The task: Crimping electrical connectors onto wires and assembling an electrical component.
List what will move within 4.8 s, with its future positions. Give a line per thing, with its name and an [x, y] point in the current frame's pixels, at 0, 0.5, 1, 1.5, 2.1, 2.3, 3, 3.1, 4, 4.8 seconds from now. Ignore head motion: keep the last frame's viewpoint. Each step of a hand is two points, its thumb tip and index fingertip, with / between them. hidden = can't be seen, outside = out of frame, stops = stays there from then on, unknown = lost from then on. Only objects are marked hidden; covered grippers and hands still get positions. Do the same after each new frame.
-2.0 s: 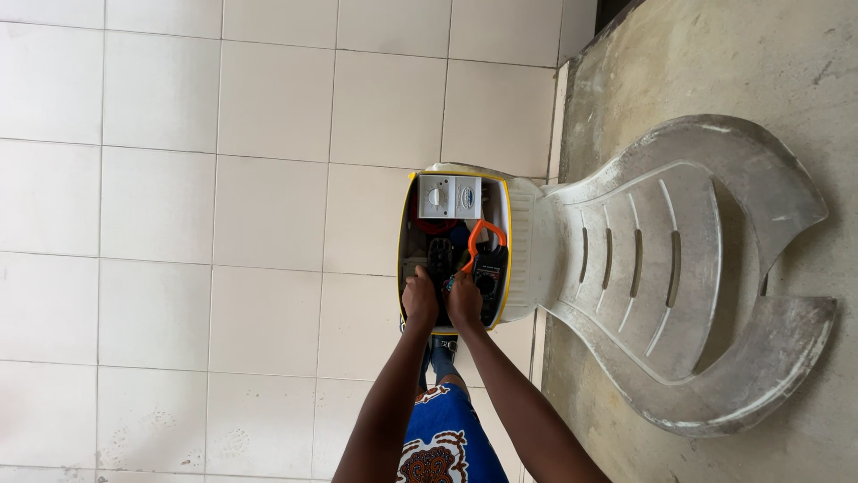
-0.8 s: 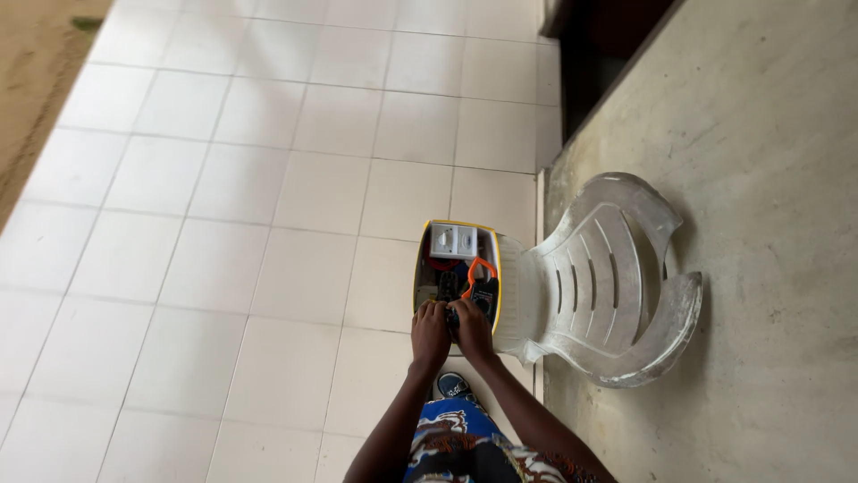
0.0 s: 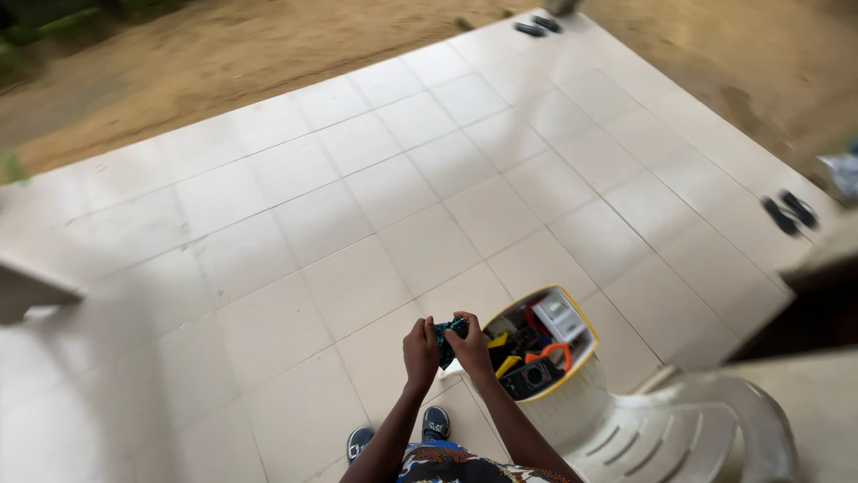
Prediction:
teal patterned cloth: [448, 335] [339, 441] outside outside outside outside outside outside [19, 464] outside
left hand: [429, 317]/[432, 332] [323, 443]/[327, 448] outside outside outside outside outside outside outside outside
right hand: [446, 330]/[454, 315] [338, 439]/[337, 421] outside outside outside outside outside outside [1, 469]/[5, 459] outside

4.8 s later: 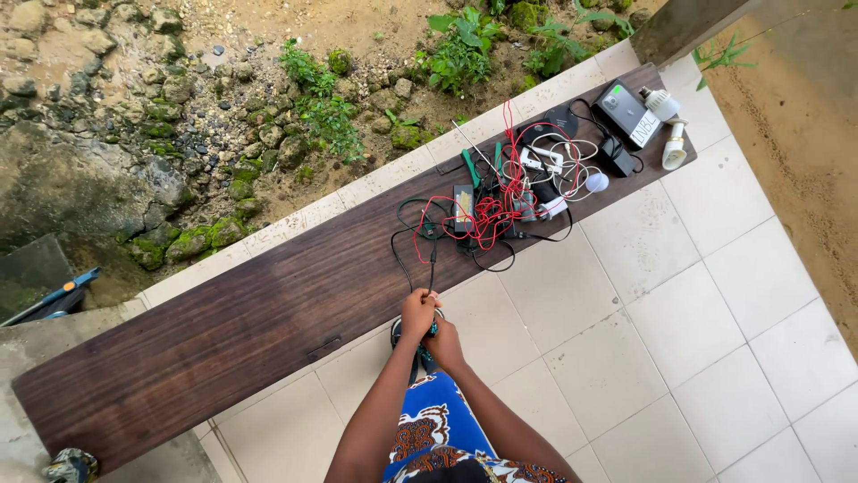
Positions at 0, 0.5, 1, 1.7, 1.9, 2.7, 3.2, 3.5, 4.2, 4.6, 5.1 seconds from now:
teal patterned cloth: [430, 330] [441, 358] [441, 340] [455, 360] [455, 359] [462, 374] [468, 304] [452, 347] [479, 286] [463, 273] [458, 270]
left hand: [432, 293]/[435, 294] [409, 326]/[414, 326] [430, 360]/[433, 365] [416, 333]/[429, 333] [420, 346]/[435, 346] [419, 335]/[428, 345] [426, 358]/[428, 375] [410, 309]/[423, 310] [426, 292]/[436, 294] [435, 284]/[443, 290] [439, 289]/[446, 293]
right hand: [420, 330]/[424, 320] [429, 351]/[423, 346] [431, 315]/[423, 309] [442, 340]/[446, 341] [438, 348]/[448, 350] [442, 358]/[434, 351] [467, 277]/[465, 273] [444, 326]/[438, 315] [465, 255]/[466, 271] [466, 247]/[474, 244] [467, 232]/[464, 239]

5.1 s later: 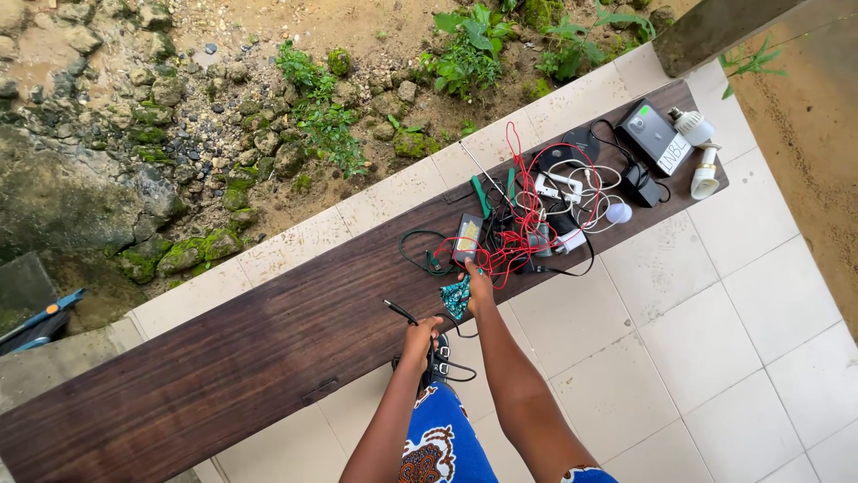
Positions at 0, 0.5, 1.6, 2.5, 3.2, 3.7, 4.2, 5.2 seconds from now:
teal patterned cloth: [456, 297] [468, 329] [473, 287] [531, 234] [526, 201] [571, 173] [552, 231] [501, 265]
black power adapter with yellow label and cord: [468, 239] [450, 279] [425, 280] [353, 266] [401, 267] [391, 274] [398, 275] [384, 291]
tangled red wire: [508, 239] [508, 239] [491, 226] [515, 198] [514, 187] [530, 173] [525, 191] [523, 198]
dark green cable: [426, 252] [426, 252] [426, 252] [426, 252] [426, 252] [426, 252] [426, 252] [444, 216]
left hand: [434, 318]/[442, 322] [430, 314]/[428, 311] [431, 292]/[432, 300] [353, 272]/[371, 283] [405, 277]/[414, 285] [397, 284]/[406, 292] [405, 287]/[412, 295] [390, 301]/[397, 310]
right hand: [467, 258]/[463, 264] [469, 284]/[463, 293] [467, 286]/[456, 265] [538, 232]/[522, 212] [523, 192]/[531, 190] [568, 172]/[581, 158] [551, 213]/[554, 199] [464, 253]/[459, 240]

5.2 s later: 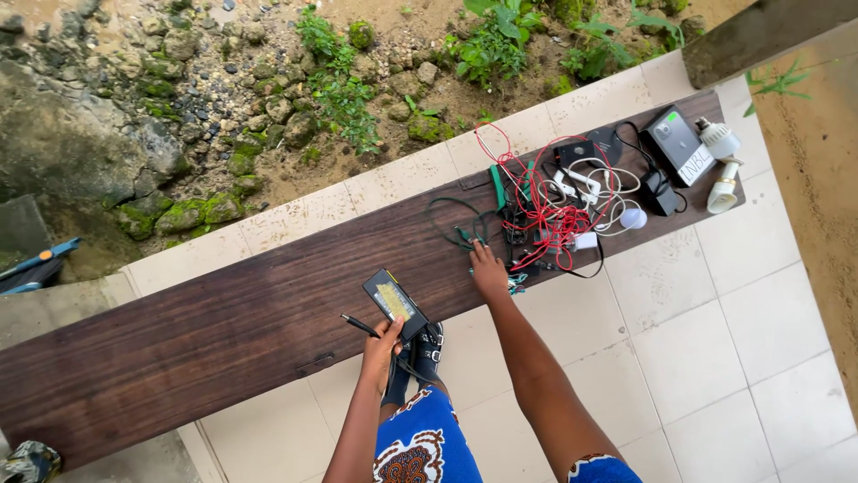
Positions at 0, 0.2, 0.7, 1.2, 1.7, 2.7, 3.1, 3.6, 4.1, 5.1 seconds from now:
teal patterned cloth: [515, 282] [508, 276] [474, 300] [436, 332] [500, 404] [424, 387] [457, 478] [384, 453] [413, 385] [450, 397]
black power adapter with yellow label and cord: [395, 303] [397, 303] [424, 311] [431, 319] [443, 337] [438, 368] [434, 340] [435, 324] [443, 327] [459, 340]
dark green cable: [460, 225] [468, 219] [469, 247] stops
left hand: [401, 315]/[407, 325] [403, 315]/[409, 321] [422, 334]/[427, 335] [427, 345]/[432, 347] [430, 357]/[430, 353] [428, 341]/[454, 334] [408, 324]/[442, 326] [418, 305]/[457, 333] [440, 314]/[461, 320] [444, 334]/[453, 337]
right hand: [477, 265]/[472, 251] [477, 263]/[469, 249] [493, 276]/[486, 261] [419, 332]/[453, 290] [485, 411]/[508, 372] [438, 404]/[439, 375] outside/[463, 466] [403, 479]/[386, 469] [429, 404]/[419, 386] [451, 426]/[442, 403]

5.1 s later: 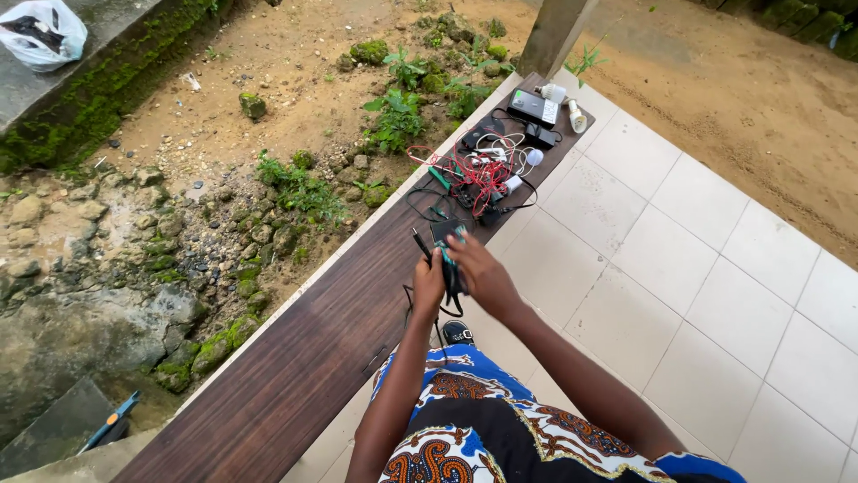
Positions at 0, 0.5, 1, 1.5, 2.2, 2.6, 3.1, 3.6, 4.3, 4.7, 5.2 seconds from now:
teal patterned cloth: [452, 251] [454, 215] [465, 231] [459, 224] [451, 230] [458, 275] [454, 293] [438, 286] [397, 282] [426, 279] [446, 293]
black power adapter with yellow label and cord: [450, 252] [458, 267] [460, 259] [450, 252] [442, 242] [426, 252] [413, 275] [370, 310] [351, 279] [378, 258] [413, 243]
left hand: [438, 250]/[447, 257] [445, 260]/[449, 264] [455, 266]/[446, 249] [460, 254]/[448, 238] [432, 247]/[437, 242] [410, 258]/[423, 258] [397, 279]/[409, 275] [359, 321]/[367, 317] [343, 290]/[351, 284] [365, 268]/[366, 261] [398, 273]/[405, 262]
right hand: [463, 271]/[449, 256] [470, 212]/[462, 204] [479, 241]/[464, 231] [470, 242]/[458, 231] [459, 225]/[448, 206] [473, 278]/[463, 266] [458, 291]/[445, 283] [445, 280]/[439, 271] [397, 274]/[387, 269] [418, 270]/[409, 266] [429, 267]/[429, 274]

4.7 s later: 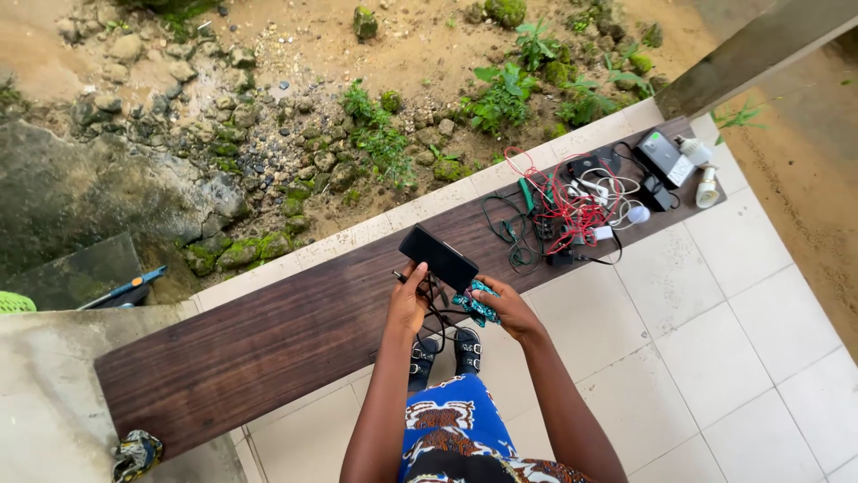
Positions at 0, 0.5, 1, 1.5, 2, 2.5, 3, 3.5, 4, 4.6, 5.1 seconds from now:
teal patterned cloth: [477, 303] [494, 330] [524, 340] [551, 356] [534, 343] [526, 345] [555, 373] [554, 341] [540, 337] [592, 370] [641, 374]
black power adapter with yellow label and cord: [438, 259] [482, 263] [521, 255] [550, 272] [523, 254] [498, 237] [397, 167] [458, 249] [493, 273] [383, 209] [288, 213]
left hand: [422, 265]/[424, 254] [454, 290]/[464, 277] [437, 307]/[443, 322] [458, 335]/[458, 335] [501, 270]/[507, 259] [494, 249]/[498, 243] [397, 186]/[406, 174] [437, 250]/[477, 261] [490, 270]/[488, 279] [377, 214]/[399, 218] [274, 218]/[299, 202]
right hand: [474, 292]/[465, 279] [488, 297]/[484, 301] [526, 303]/[524, 305] [553, 315]/[551, 314] [528, 305]/[530, 296] [530, 324]/[517, 298] [540, 365]/[529, 346] [528, 339]/[530, 312] [515, 333]/[520, 305] [568, 371]/[562, 346] [617, 368]/[613, 351]

